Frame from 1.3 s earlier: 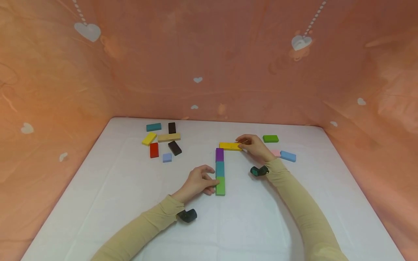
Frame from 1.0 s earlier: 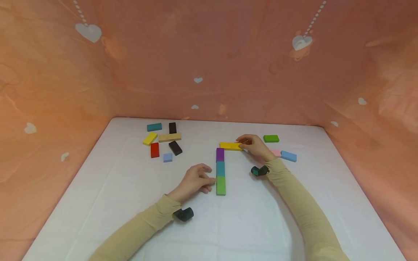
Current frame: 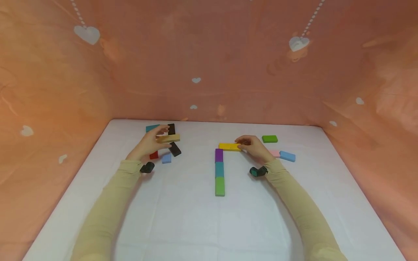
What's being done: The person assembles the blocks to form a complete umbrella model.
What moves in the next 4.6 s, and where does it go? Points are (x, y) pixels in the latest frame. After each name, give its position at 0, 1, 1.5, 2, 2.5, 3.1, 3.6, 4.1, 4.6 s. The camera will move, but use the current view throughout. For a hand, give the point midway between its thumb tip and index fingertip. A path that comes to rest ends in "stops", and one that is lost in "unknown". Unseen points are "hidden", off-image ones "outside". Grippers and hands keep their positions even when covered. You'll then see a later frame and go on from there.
long natural wood block: (168, 138) (170, 139) (170, 139) (168, 135) (184, 137) (199, 143) (205, 146) stops
left hand: (167, 136) (165, 140) (166, 141) (164, 136) (180, 137) (195, 144) (201, 146) stops

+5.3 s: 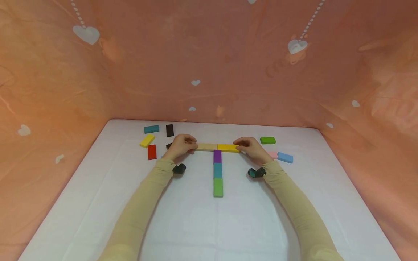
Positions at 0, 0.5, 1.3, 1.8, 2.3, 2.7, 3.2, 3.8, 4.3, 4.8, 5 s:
pink block: (273, 154) (273, 154) (273, 154) (273, 154) (273, 154) (268, 156) (268, 155) (267, 155) (262, 153) (252, 146) (250, 143)
right hand: (232, 146) (233, 146) (249, 136) (263, 141) (266, 148) (264, 152) (264, 153) (264, 156) (259, 151) (251, 142) (248, 140)

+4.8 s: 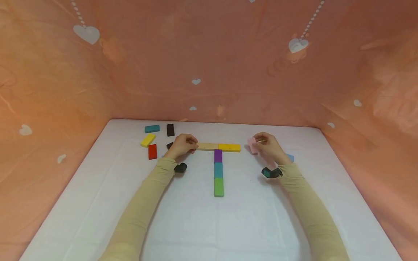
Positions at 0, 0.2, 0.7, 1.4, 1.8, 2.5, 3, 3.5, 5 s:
pink block: (253, 145) (250, 143) (248, 141) (245, 141) stops
right hand: (251, 141) (249, 139) (246, 137) (243, 137) (242, 137) (241, 138) (241, 143) (241, 144) (241, 140)

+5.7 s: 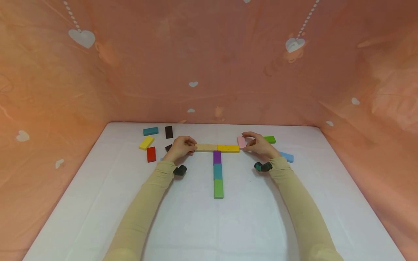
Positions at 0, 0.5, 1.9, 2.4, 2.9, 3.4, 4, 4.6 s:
light blue rectangular block: (287, 157) hidden (285, 156) (285, 157) (274, 146) (252, 131) (235, 127) (235, 128)
right hand: (240, 142) (248, 139) (282, 157) (282, 157) (270, 146) (247, 133) (230, 127) (231, 129)

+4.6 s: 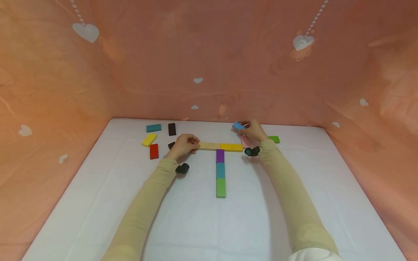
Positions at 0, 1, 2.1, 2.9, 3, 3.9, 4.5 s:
right hand: (235, 128) (235, 130) (239, 131) (239, 130) (239, 130) (247, 122) (267, 130)

